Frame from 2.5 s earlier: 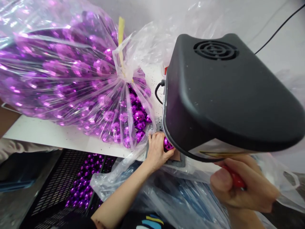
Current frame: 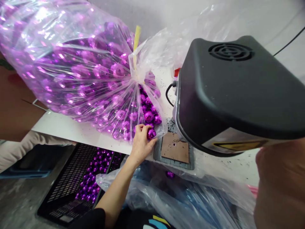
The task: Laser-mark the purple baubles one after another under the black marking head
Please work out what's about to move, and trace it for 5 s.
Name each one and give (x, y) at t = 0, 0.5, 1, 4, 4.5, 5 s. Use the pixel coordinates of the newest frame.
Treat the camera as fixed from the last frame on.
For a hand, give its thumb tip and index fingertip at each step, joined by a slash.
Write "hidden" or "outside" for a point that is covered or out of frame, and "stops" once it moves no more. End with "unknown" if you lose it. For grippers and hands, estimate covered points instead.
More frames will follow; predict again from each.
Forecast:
purple faceted bauble: (151, 134) (142, 126) (159, 145) (176, 144) (178, 167) (169, 177)
left hand: (153, 137)/(152, 127) (147, 128)/(143, 118) (159, 151)/(157, 134) (185, 149)/(179, 138) (185, 184)/(183, 161) (151, 122)/(154, 114)

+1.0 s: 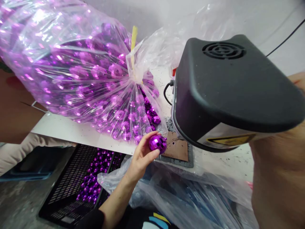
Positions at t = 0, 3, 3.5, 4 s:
purple faceted bauble: (158, 144) (175, 143) (177, 166) (169, 175)
left hand: (158, 150)/(155, 133) (184, 148)/(178, 137) (184, 181)/(182, 159) (150, 122)/(152, 113)

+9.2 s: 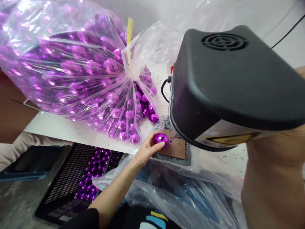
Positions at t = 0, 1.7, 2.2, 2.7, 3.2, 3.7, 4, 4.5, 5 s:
purple faceted bauble: (161, 140) (173, 141) (174, 140) (172, 148) (160, 182) hidden hidden hidden hidden
purple faceted bauble: (154, 118) (154, 118) (154, 118) (154, 118) (154, 118) (156, 127) (153, 131) (160, 138) (172, 141)
red-handled machine lever: hidden (238, 174) (224, 167) hidden hidden hidden hidden hidden hidden
left hand: (164, 142)/(164, 134) (180, 148)/(179, 136) (178, 146)/(176, 134) (174, 152)/(173, 140) (159, 128)/(162, 125) (162, 132)/(162, 124) (159, 133)/(154, 123) (163, 139)/(163, 131) (177, 145)/(174, 134)

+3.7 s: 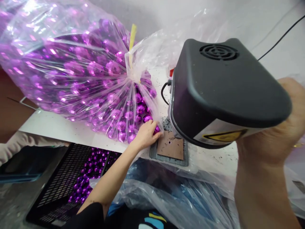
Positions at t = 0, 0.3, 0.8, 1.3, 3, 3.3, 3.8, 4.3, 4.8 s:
purple faceted bauble: (155, 128) (152, 132) (159, 139) (170, 143) (172, 141) (172, 142) (172, 143) (173, 185) hidden
red-handled machine lever: hidden hidden hidden hidden (229, 171) (220, 166) hidden hidden hidden
left hand: (161, 134)/(161, 125) (158, 134)/(153, 124) (162, 140)/(161, 132) (175, 146)/(173, 136) (178, 148)/(174, 137) (178, 148)/(173, 136) (176, 148)/(175, 137) (149, 137)/(149, 130) (152, 137)/(145, 123)
right hand: (263, 85)/(243, 99) (266, 82)/(244, 100) (265, 82)/(243, 98) (265, 82)/(243, 99) (219, 161)/(215, 158) (207, 155)/(205, 152) (282, 108)/(253, 113) (271, 85)/(245, 98) (264, 87)/(244, 100)

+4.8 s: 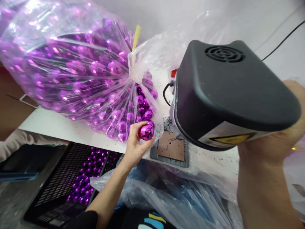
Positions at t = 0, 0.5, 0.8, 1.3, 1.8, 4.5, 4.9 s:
purple faceted bauble: (146, 132) (160, 143) (161, 140) (173, 142) (173, 143) (173, 148) (168, 186)
purple faceted bauble: (151, 125) (151, 125) (151, 125) (151, 125) (151, 125) (151, 125) (156, 131)
left hand: (154, 137)/(147, 123) (159, 140)/(162, 136) (165, 141)/(162, 131) (177, 146)/(175, 136) (178, 149)/(177, 139) (176, 155)/(175, 141) (152, 140)/(157, 132)
right hand: (270, 89)/(247, 102) (264, 86)/(246, 99) (264, 83)/(245, 98) (271, 84)/(246, 99) (283, 90)/(246, 100) unknown

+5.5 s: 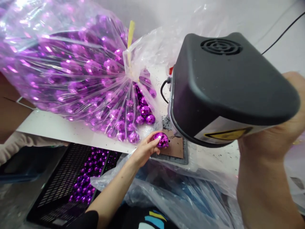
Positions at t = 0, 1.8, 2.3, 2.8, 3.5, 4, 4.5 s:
purple faceted bauble: (161, 141) (172, 139) (172, 139) (171, 141) (157, 173) hidden hidden
purple faceted bauble: (151, 120) (151, 120) (151, 120) (151, 120) (151, 118) (151, 131) (164, 136)
red-handled machine lever: hidden hidden (227, 168) (273, 139) hidden hidden hidden
left hand: (161, 139)/(163, 133) (177, 147)/(175, 135) (176, 147)/(174, 134) (175, 147)/(175, 134) (150, 123)/(154, 115) (150, 128)/(153, 123) (168, 138)/(165, 130)

